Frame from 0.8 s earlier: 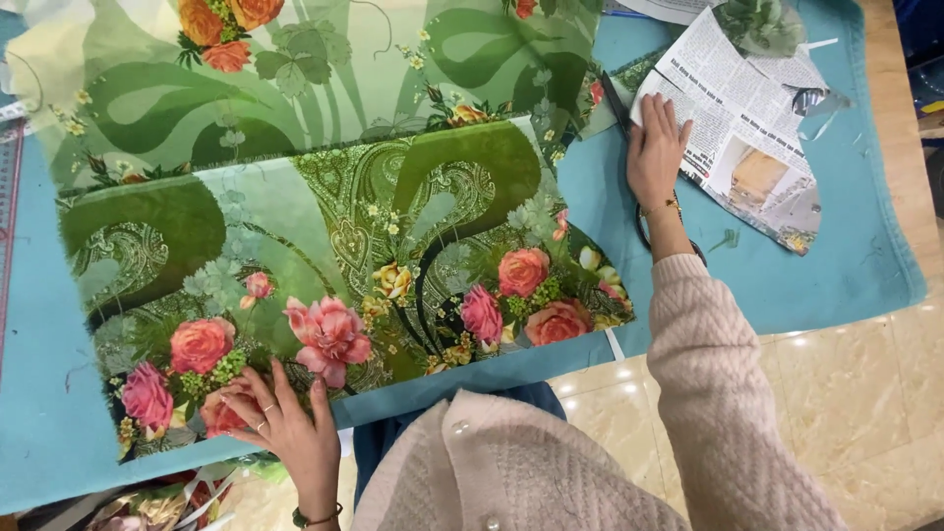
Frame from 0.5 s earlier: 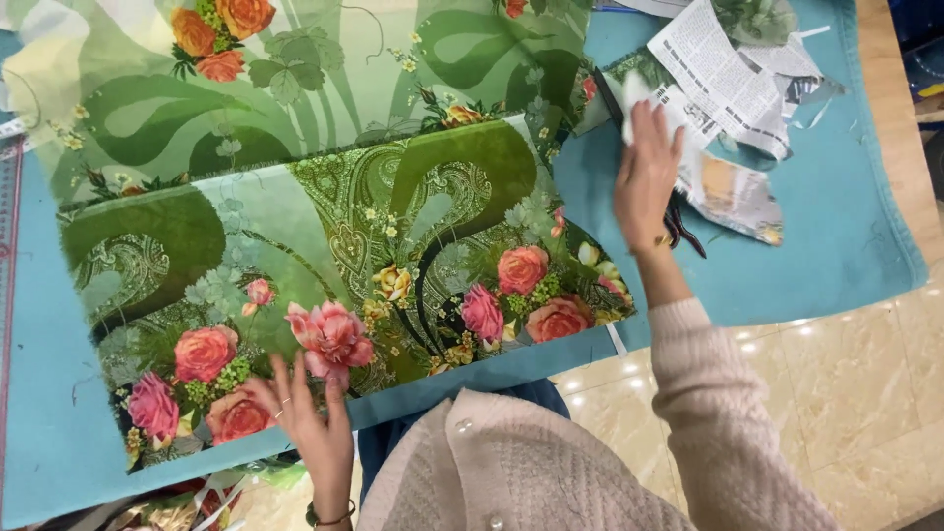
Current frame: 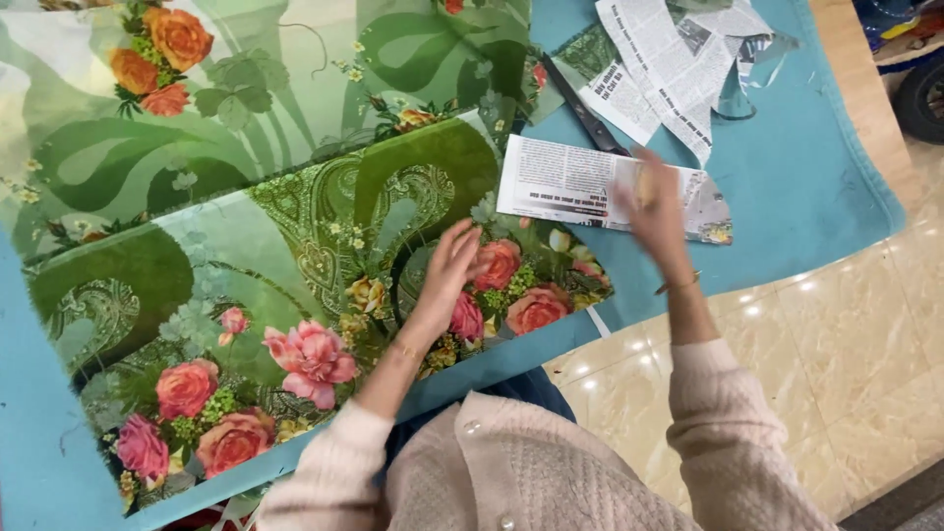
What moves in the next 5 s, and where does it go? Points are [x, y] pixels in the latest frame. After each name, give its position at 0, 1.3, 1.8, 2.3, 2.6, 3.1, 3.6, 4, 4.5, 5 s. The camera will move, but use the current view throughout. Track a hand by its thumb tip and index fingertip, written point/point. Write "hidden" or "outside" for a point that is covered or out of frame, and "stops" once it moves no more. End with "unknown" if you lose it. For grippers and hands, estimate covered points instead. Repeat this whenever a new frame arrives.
newspaper pattern piece with color photo: [608, 192] [598, 181] [330, 344] [424, 330] [422, 332] [416, 334] [394, 343] [394, 345] [401, 344] [410, 341]
newspaper pattern piece with text only: [661, 71] [736, 112] [404, 220] [417, 214] [404, 215] [404, 218] [365, 237] [361, 227] [356, 231] [369, 236]
left hand: [473, 240]/[468, 222] [473, 223]/[476, 218] [200, 428]/[184, 417] [329, 370]/[300, 349] [330, 368]/[300, 346] [328, 374]/[294, 354] [310, 402]/[272, 385] [303, 401]/[264, 386] [307, 398]/[270, 383] [307, 399]/[274, 379]
right hand: [608, 194]/[634, 149] [732, 125]/[735, 136] [470, 224]/[469, 218] [505, 243]/[505, 230] [464, 222]/[462, 201] [380, 205]/[375, 184] [327, 220]/[320, 214] [324, 203]/[321, 199] [340, 226]/[332, 206] [573, 288]/[573, 288]

